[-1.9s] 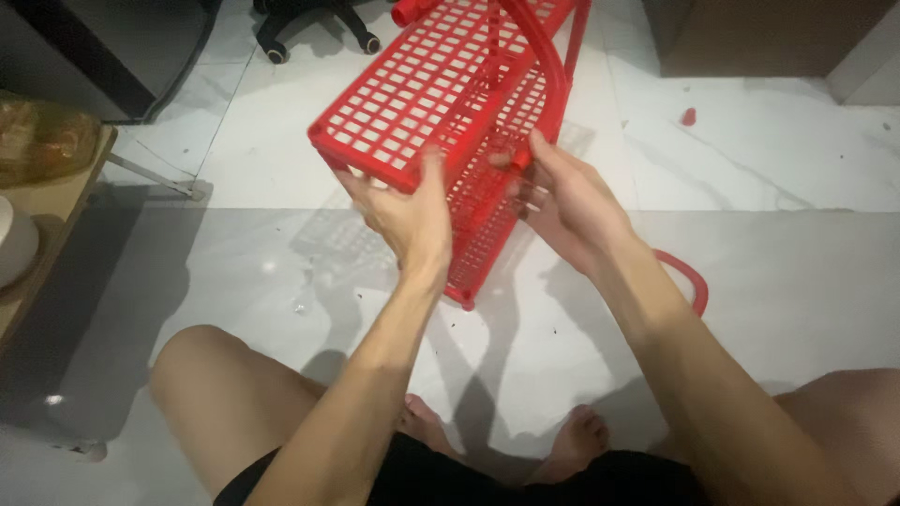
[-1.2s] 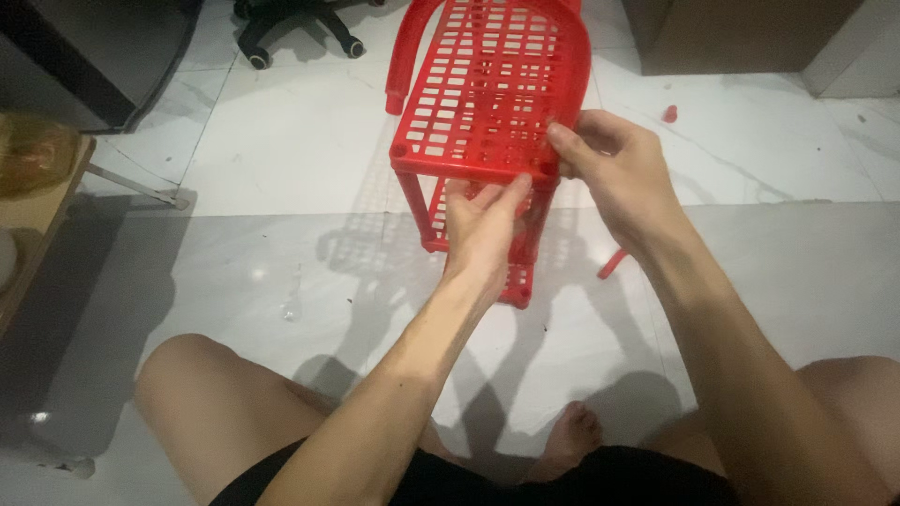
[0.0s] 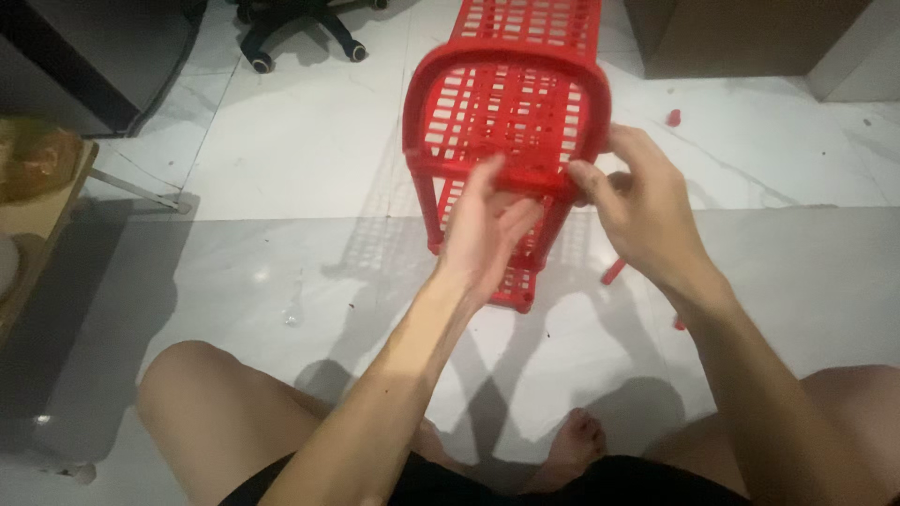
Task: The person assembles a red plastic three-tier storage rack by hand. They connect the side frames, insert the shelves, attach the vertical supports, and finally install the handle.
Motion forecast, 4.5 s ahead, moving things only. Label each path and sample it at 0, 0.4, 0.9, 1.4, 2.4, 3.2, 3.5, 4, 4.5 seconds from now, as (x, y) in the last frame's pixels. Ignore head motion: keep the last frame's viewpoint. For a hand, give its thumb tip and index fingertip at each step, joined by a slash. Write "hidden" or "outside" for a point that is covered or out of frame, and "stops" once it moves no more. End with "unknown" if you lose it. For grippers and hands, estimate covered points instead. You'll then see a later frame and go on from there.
red plastic three-tier rack: (506, 138) (511, 144) (511, 149) (509, 149) (486, 138) (440, 86) (422, 51) (389, 11) outside
red U-shaped handle: (509, 53) (516, 57) (509, 95) (501, 105) (465, 38) outside outside outside outside
left hand: (490, 156)/(522, 159) (390, 155)/(498, 157) (412, 142)/(496, 144) (415, 150)/(484, 148) (540, 221)/(521, 215) (453, 144)/(452, 142) (438, 111)/(436, 105) (401, 82)/(402, 92) (376, 59)/(373, 61)
right hand: (579, 165)/(581, 138) (582, 168)/(583, 151) (576, 184)/(578, 169) (571, 194)/(577, 170) (554, 138)/(554, 126) (599, 232)/(590, 228) (578, 184)/(571, 185) (552, 143)/(547, 143) (551, 137)/(555, 131)

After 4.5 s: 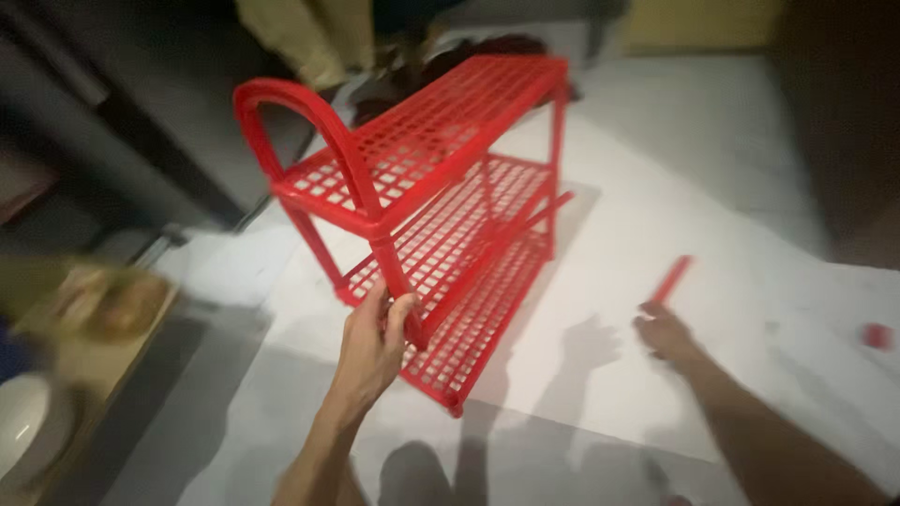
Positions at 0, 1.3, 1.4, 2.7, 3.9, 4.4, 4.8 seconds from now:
red plastic three-tier rack: (443, 218) (421, 225) (417, 229) (390, 260) (426, 366) (462, 357) (477, 346)
red U-shaped handle: (292, 96) (102, 213) (111, 223) hidden (413, 183) (491, 168) (396, 168)
red plastic support tube: (669, 284) hidden hidden (498, 302) (576, 503) outside (672, 494)
red plastic support tube: (553, 207) hidden hidden (496, 337) (596, 504) (611, 487) (637, 450)
left hand: (405, 301)/(406, 291) (318, 324)/(318, 318) (319, 322)/(317, 317) (446, 269)/(448, 270) (538, 429)/(529, 389) (449, 498)/(438, 443) (484, 452)/(483, 432)

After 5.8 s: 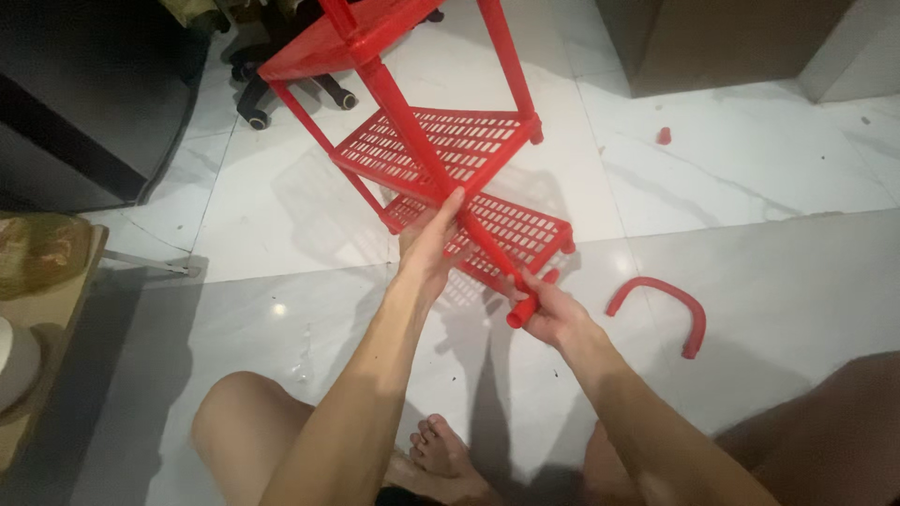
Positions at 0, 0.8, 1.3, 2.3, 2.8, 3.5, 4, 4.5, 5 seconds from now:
red plastic three-tier rack: (429, 148) (434, 139) (432, 140) (422, 135) (417, 140) (417, 153) (418, 157) (411, 155) (419, 153)
red U-shaped handle: (337, 17) outside outside outside outside outside (244, 2) (225, 6) (248, 10)
red plastic support tube: (533, 299) (531, 294) (534, 289) (543, 257) (554, 218) (512, 202) (511, 201) (506, 195) (514, 192)
red plastic support tube: (492, 249) (492, 235) (488, 232) (464, 238) (426, 252) (416, 270) (417, 272) (419, 271) (426, 269)
left hand: (458, 197)/(461, 199) (461, 176)/(478, 178) (450, 167)/(473, 186) (424, 160)/(437, 185) (388, 173)/(401, 193) (386, 185)/(393, 210) (389, 186)/(394, 209) (385, 185)/(396, 206) (395, 182)/(407, 208)
right hand: (529, 269)/(517, 272) (527, 252)/(511, 256) (524, 250)/(505, 262) (549, 218)/(533, 216) (540, 224)/(536, 239) (510, 228)/(516, 201) (509, 229)/(517, 202) (508, 215)/(504, 193) (513, 213)/(514, 189)

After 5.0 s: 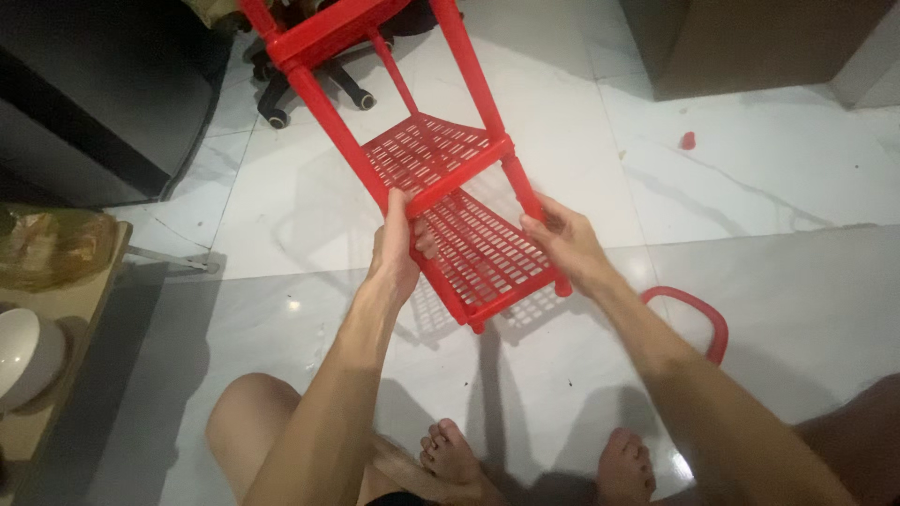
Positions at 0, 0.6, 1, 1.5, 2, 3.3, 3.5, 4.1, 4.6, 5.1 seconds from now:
red plastic three-tier rack: (429, 157) (432, 154) (438, 151) (441, 154) (448, 151) (435, 145) (430, 145) (431, 146) (436, 148) (437, 149)
red plastic support tube: (526, 197) (532, 203) (540, 193) (540, 198) (545, 197) (524, 190) (522, 190) (519, 192) (524, 197) (527, 199)
red plastic support tube: (436, 275) (444, 276) (455, 272) (457, 274) (455, 276) (429, 258) (424, 261) (422, 264) (424, 264) (429, 266)
left hand: (404, 188)/(417, 213) (406, 185)/(421, 201) (413, 177)/(434, 190) (414, 180)/(436, 193) (420, 175)/(435, 225) (387, 159)/(401, 193) (382, 159)/(397, 197) (380, 158)/(395, 200) (394, 164)/(400, 200) (398, 166)/(404, 191)
right hand: (524, 218)/(526, 193) (549, 222)/(559, 208) (509, 294)/(498, 306) (498, 293)/(485, 302) (492, 293)/(480, 303) (549, 256)/(548, 233) (547, 258)/(544, 245) (554, 250)/(533, 253) (556, 251)/(535, 248) (557, 247)/(530, 258)

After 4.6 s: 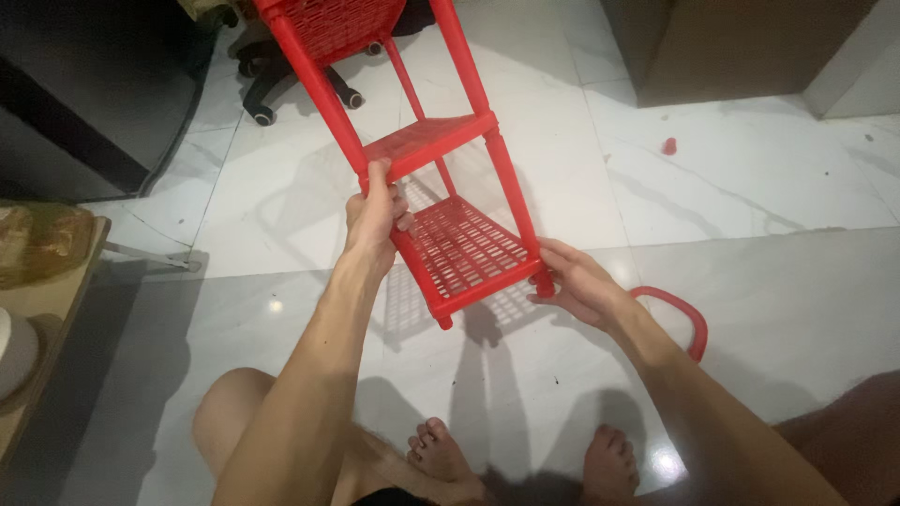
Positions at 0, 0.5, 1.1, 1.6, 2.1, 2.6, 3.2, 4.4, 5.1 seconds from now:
red plastic three-tier rack: (426, 143) (428, 144) (426, 143) (429, 149) (428, 150) (434, 137) (399, 94) (428, 92) (423, 118)
red plastic support tube: (513, 194) (516, 196) (517, 196) (521, 206) (519, 205) (543, 167) (508, 60) (506, 70) (551, 87)
red plastic support tube: (413, 259) (418, 261) (418, 262) (418, 268) (418, 270) (441, 224) (449, 170) (463, 149) (488, 159)
small red plastic foot cap: (669, 146) (669, 146) (669, 146) (669, 146) (669, 146) (669, 146) (669, 146) hidden (574, 214)
left hand: (384, 158)/(390, 194) (389, 160)/(394, 185) (390, 164)/(391, 192) (393, 169)/(405, 190) (393, 172)/(401, 201) (471, 244)/(471, 247) (512, 198)/(499, 192) (518, 163)/(512, 173) (538, 178)/(534, 188)
right hand: (543, 248)/(523, 245) (545, 244)/(518, 254) (547, 243)/(520, 254) (539, 244)/(519, 259) (538, 234)/(516, 256) (568, 216)/(548, 226) (550, 94)/(534, 123) (649, 225)/(658, 233) (582, 204)/(564, 207)

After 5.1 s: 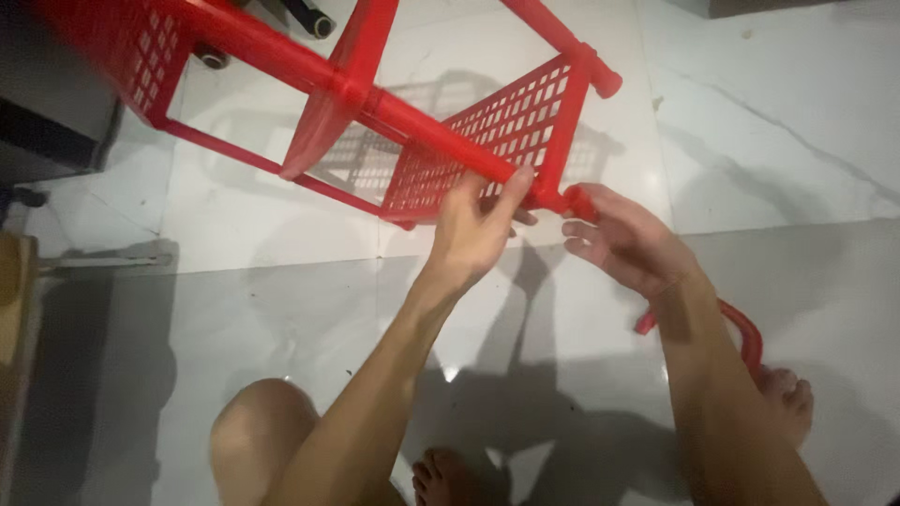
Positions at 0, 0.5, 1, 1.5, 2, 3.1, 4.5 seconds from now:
red plastic three-tier rack: (345, 91) (305, 123) (336, 111) (354, 112) (385, 144) (318, 228) (349, 235)
red U-shaped handle: hidden hidden hidden hidden hidden (282, 124) (162, 192)
red U-shaped handle: (734, 315) (734, 315) (734, 315) (734, 315) (734, 315) (610, 126) (328, 127)
red plastic support tube: (541, 20) (505, 47) (517, 66) (540, 79) (547, 174) (456, 291) hidden
red plastic support tube: (450, 143) (413, 173) (423, 187) (451, 207) (443, 271) hidden (390, 452)
small red plastic foot cap: (581, 204) (533, 264) (529, 282) (550, 310) (499, 344) (369, 456) outside
left hand: (522, 174)/(521, 179) (483, 215)/(493, 219) (492, 240)/(499, 243) (516, 264)/(513, 259) (486, 303)/(483, 297) (327, 305)/(265, 280) (238, 322)/(193, 314)
right hand: (590, 195)/(567, 192) (546, 267)/(524, 248) (541, 277)/(515, 266) (608, 278)/(574, 278) (695, 331)/(706, 329) (537, 263)/(532, 264) (436, 264)/(419, 263)

